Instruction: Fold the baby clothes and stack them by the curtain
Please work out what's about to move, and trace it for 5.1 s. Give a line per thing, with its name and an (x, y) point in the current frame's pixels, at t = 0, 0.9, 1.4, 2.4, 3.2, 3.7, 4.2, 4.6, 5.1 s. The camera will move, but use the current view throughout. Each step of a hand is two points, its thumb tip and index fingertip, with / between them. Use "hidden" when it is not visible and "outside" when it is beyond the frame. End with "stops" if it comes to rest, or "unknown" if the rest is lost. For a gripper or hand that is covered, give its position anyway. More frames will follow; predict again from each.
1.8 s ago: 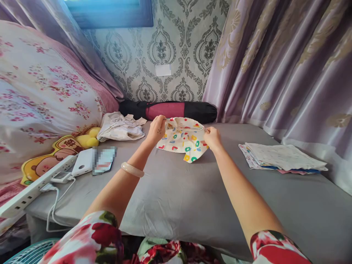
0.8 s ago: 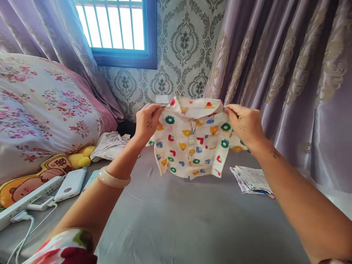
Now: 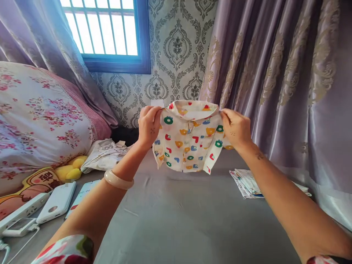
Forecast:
white baby shirt with colorful letter print: (189, 138) (190, 141) (196, 154) (192, 143) (188, 169) (185, 203) (185, 204) (182, 203) (182, 194)
left hand: (162, 115)/(166, 115) (167, 117)/(168, 121) (171, 116)/(168, 119) (166, 114)/(167, 115) (117, 103)/(125, 103) (158, 139)/(161, 140) (166, 156)/(166, 157) (165, 157)/(166, 157) (165, 154)/(166, 154)
right hand: (219, 116)/(214, 116) (215, 118)/(212, 121) (214, 123)/(217, 127) (218, 115)/(216, 117) (263, 112)/(244, 105) (209, 142)/(207, 143) (203, 160)/(201, 162) (199, 160)/(197, 162) (196, 157)/(194, 158)

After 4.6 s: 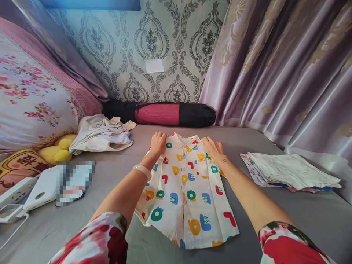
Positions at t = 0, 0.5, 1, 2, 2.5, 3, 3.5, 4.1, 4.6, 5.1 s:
white baby shirt with colorful letter print: (185, 186) (184, 176) (183, 179) (182, 179) (182, 179) (182, 179) (182, 178) (183, 171) stops
right hand: (207, 143)/(203, 144) (203, 138)/(200, 139) (194, 137)/(194, 139) (201, 135)/(202, 142) (211, 142)/(212, 143) (216, 146)/(219, 147) (219, 145)/(219, 145) (226, 159)/(226, 163) (222, 183)/(223, 190) (221, 192)/(218, 185)

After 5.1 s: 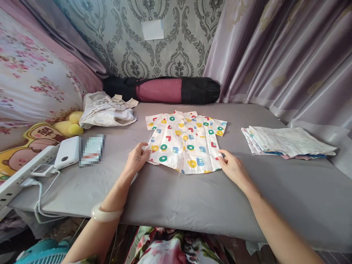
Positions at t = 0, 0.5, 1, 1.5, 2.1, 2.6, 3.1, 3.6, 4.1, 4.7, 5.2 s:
left hand: (150, 150)/(149, 147) (152, 151)/(152, 150) (181, 141)/(179, 134) (173, 136)/(168, 128) (173, 140)/(170, 134) (189, 133)/(188, 133) (173, 159)/(170, 152) (174, 158)/(170, 155) (212, 128)/(213, 131) (228, 131)/(223, 128) (225, 131)/(223, 129)
right hand: (220, 159)/(217, 154) (221, 157)/(217, 157) (194, 147)/(195, 139) (199, 149)/(198, 141) (207, 152)/(203, 143) (219, 148)/(218, 148) (219, 150)/(218, 149) (217, 151)/(218, 149) (217, 151)/(220, 151) (219, 152)/(221, 156) (220, 155)/(221, 158)

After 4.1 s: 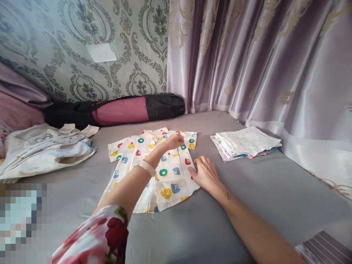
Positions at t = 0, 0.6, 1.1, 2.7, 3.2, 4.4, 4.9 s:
left hand: (182, 143)/(183, 145) (199, 142)/(194, 139) (195, 142)/(194, 141) unknown
right hand: (191, 167)/(194, 166) (193, 169)/(195, 171) (194, 172)/(196, 174) (185, 170)/(186, 166) (175, 185)/(173, 180) (168, 143)/(170, 138) (169, 138)/(170, 132)

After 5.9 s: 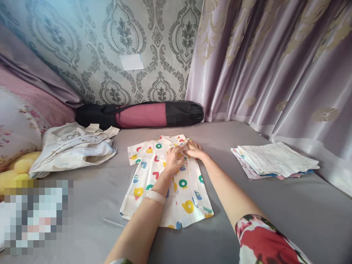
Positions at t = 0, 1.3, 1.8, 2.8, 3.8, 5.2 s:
left hand: (181, 156)/(184, 148) (169, 154)/(173, 149) (168, 153)/(171, 149) (168, 152)/(170, 149) (175, 219)/(177, 194) (153, 190)/(147, 178)
right hand: (184, 150)/(186, 141) (177, 146)/(181, 140) (176, 142)/(181, 137) (176, 150)/(179, 145) (177, 195)/(177, 178) (169, 152)/(171, 145)

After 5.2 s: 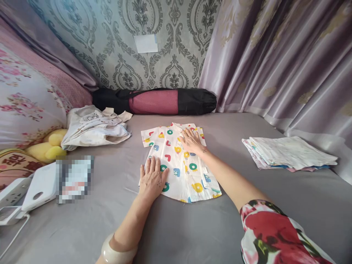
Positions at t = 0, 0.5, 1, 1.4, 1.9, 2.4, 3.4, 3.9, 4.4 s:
left hand: (166, 170)/(160, 159) (161, 170)/(163, 161) (169, 172)/(165, 160) (167, 170)/(163, 159) (162, 165)/(160, 159) (149, 165)/(145, 164) (146, 166)/(147, 165) (146, 160)/(146, 164) (144, 162)/(146, 164)
right hand: (180, 138)/(182, 132) (181, 139)/(182, 133) (183, 133)/(186, 129) (184, 131)/(186, 128) (188, 132)/(191, 128) (167, 139)/(169, 132) (165, 131)/(169, 126) (165, 133)/(166, 130) (142, 143)/(145, 141)

